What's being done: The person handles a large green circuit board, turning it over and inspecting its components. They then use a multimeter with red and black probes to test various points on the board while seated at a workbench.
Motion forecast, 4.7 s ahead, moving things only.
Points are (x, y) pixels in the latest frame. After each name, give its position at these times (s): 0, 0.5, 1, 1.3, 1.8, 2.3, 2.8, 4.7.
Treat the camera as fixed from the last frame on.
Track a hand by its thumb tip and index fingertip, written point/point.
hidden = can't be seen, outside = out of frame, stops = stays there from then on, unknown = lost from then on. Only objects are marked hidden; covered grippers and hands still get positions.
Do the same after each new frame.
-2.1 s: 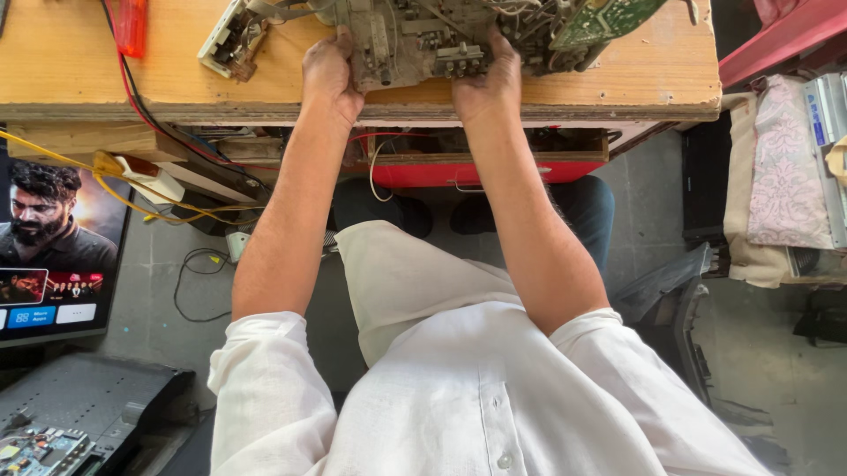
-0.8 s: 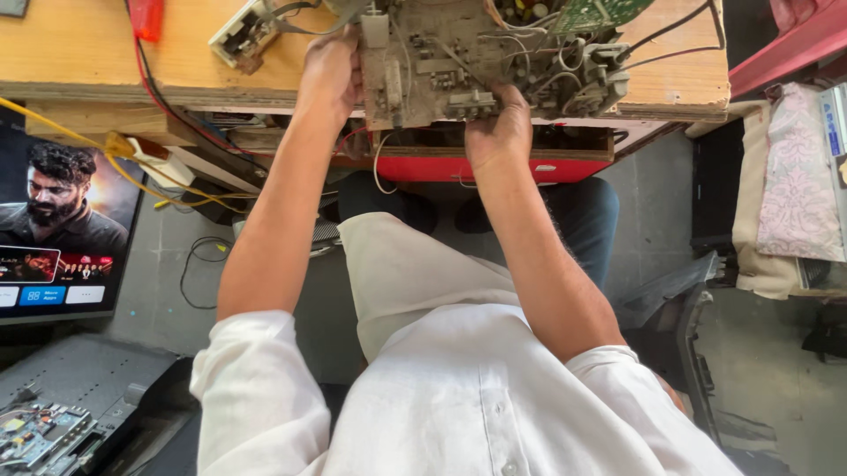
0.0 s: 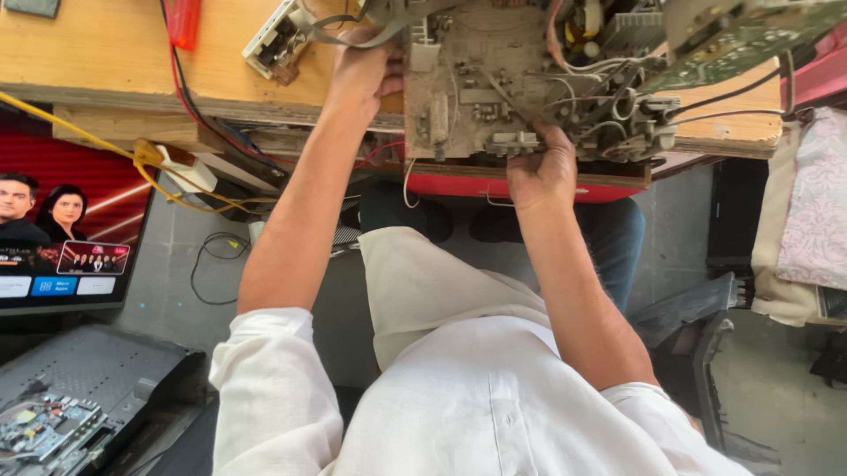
large green circuit board: (529, 73) (526, 77) (512, 96) (507, 97) (532, 141) (538, 138) (533, 150) (537, 136)
left hand: (392, 31)/(400, 24) (384, 25)/(400, 24) (387, 15)/(400, 23) (388, 13)/(400, 9) (397, 78)/(413, 85) (506, 80)/(497, 69) (555, 59)/(552, 38) unknown
right hand: (542, 117)/(546, 106) (541, 125)/(539, 114) (520, 153)/(527, 141) (511, 154)/(520, 141) (545, 200)/(558, 178) (557, 189)/(563, 172) (584, 209)/(574, 191) (671, 183)/(660, 173)

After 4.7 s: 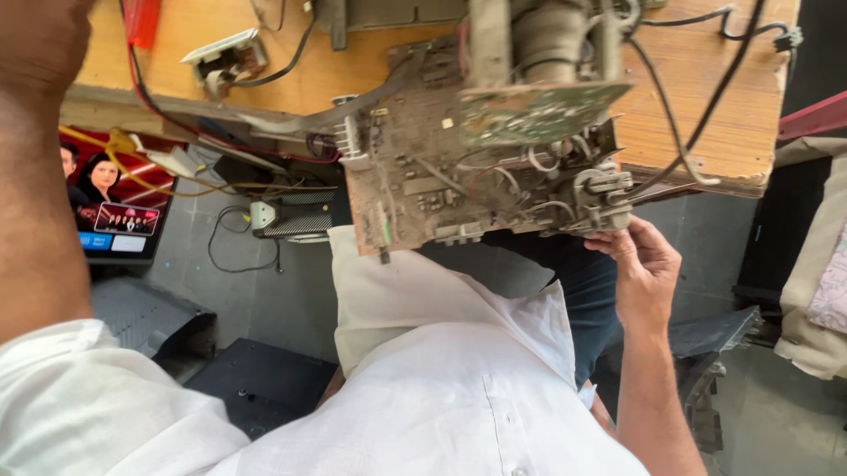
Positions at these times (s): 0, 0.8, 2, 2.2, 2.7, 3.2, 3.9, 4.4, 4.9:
large green circuit board: (476, 159) (480, 158) (485, 150) (488, 144) (493, 143) (534, 163) (585, 235) (598, 233) (533, 167)
right hand: (617, 226)/(608, 213) (646, 206)/(648, 187) (630, 191)/(635, 182) (626, 190)/(638, 178) (622, 191)/(638, 172) (691, 188)/(708, 176) (777, 297)/(776, 278) (815, 262)/(824, 252) (734, 115)/(752, 133)

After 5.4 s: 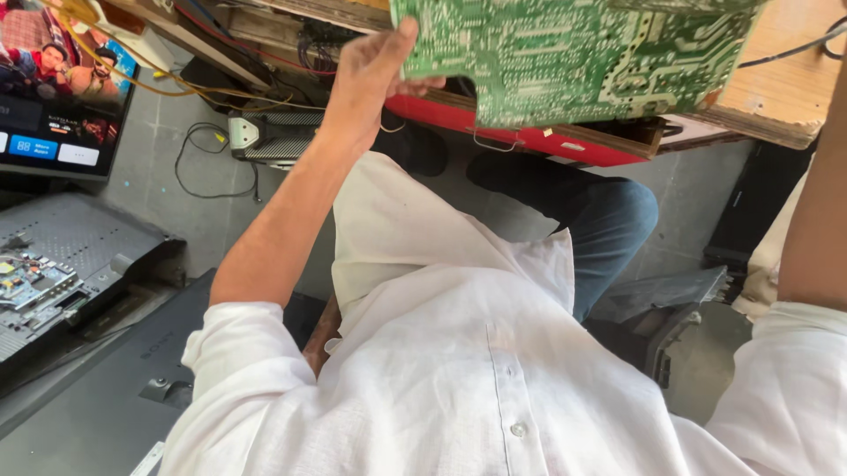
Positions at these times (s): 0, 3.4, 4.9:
large green circuit board: (576, 40) (580, 137) (553, 130)
left hand: (406, 33)/(431, 51) (509, 175)/(514, 178) (520, 183)/(517, 193)
right hand: (745, 28)/(757, 45) (767, 132)/(731, 148) (590, 191)/(570, 201)

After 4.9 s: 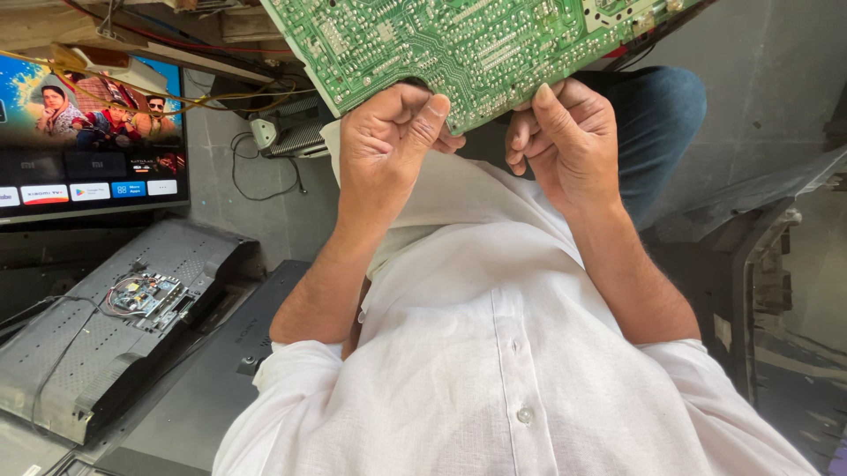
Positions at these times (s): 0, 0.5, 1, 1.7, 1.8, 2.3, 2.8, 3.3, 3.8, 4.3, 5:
large green circuit board: (470, 26) (475, 16) (471, 18) (476, 10) (475, 7) outside outside outside outside outside outside
left hand: (439, 103)/(448, 116) (445, 105)/(448, 107) (426, 104)/(445, 116) (440, 101)/(440, 110) (441, 100)/(440, 109) (451, 96)/(438, 103) (437, 92)/(428, 100) (436, 85)/(430, 86) (405, 50)/(396, 59) (389, 44)/(387, 51) outside/(307, 20)
right hand: (548, 89)/(529, 109) (547, 87)/(530, 106) (549, 89)/(534, 108) (541, 89)/(522, 106) (541, 89)/(519, 107) (533, 89)/(511, 103) (525, 81)/(507, 104) (528, 69)/(518, 99) (517, 48)/(495, 71) (494, 42)/(478, 60) (517, 51)/(496, 76)

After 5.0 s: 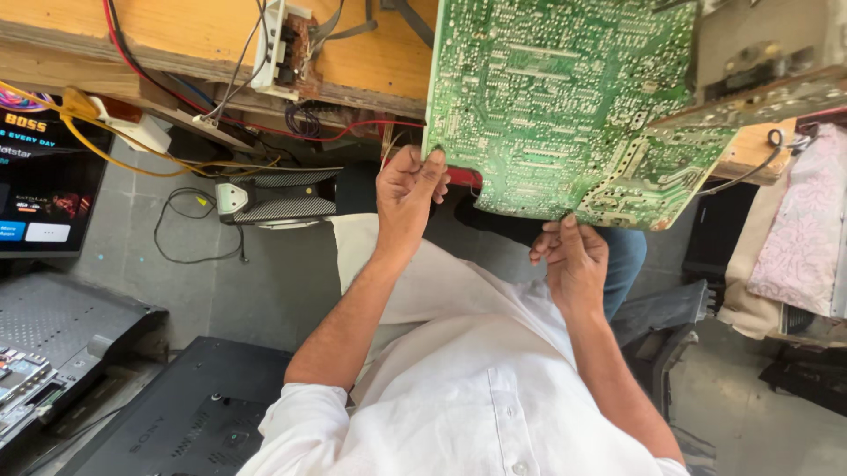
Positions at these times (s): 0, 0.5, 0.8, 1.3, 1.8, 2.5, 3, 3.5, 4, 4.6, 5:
large green circuit board: (576, 99) (580, 109) (587, 110) (600, 115) (604, 118) (616, 137) (621, 146) (614, 148) (612, 142) (612, 136) (605, 105)
left hand: (438, 156)/(438, 172) (454, 185)/(454, 189) (473, 204)/(470, 198) (482, 208)/(479, 207) (483, 207)/(481, 210) (490, 205)/(490, 211) (498, 188)/(512, 202) (504, 177)/(507, 164) (502, 173)/(506, 168) (492, 157)/(497, 181) (478, 166)/(494, 170)
right hand: (572, 219)/(549, 229) (565, 222)/(541, 229) (565, 228)/(543, 232) (608, 236)/(584, 242) (657, 234)/(632, 237) (683, 231)/(661, 239) (708, 190)/(680, 203) (701, 192)/(675, 205) (698, 191)/(674, 204) (700, 192)/(672, 208) (786, 211)/(766, 212)

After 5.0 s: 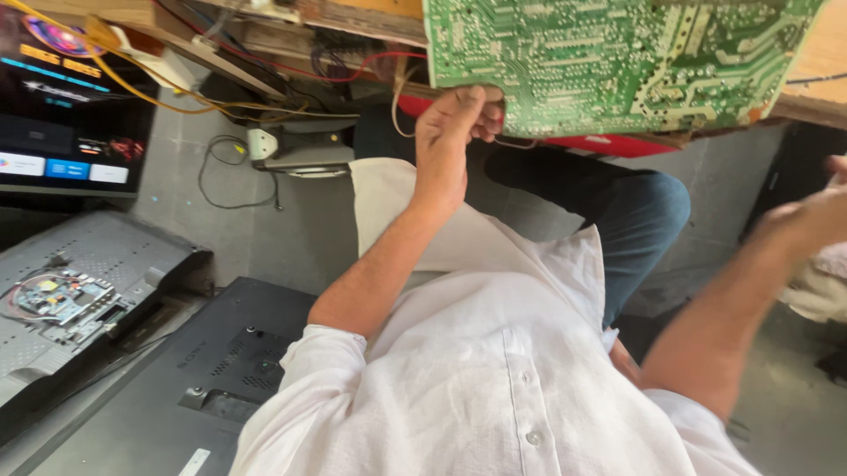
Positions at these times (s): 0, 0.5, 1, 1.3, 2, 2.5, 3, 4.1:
black power cord: (818, 79) (818, 79) (818, 79) (818, 79) (818, 79) outside (808, 199) (655, 244)
left hand: (474, 94)/(494, 100) (440, 102)/(452, 97) (271, 24)/(263, 7) outside outside (362, 114)/(372, 135) (658, 287)/(680, 250) (610, 291)/(624, 283)
right hand: outside/(836, 162) outside/(820, 82) outside outside (813, 102)/(821, 76) outside (843, 218)/(819, 210) (634, 282)/(634, 268)

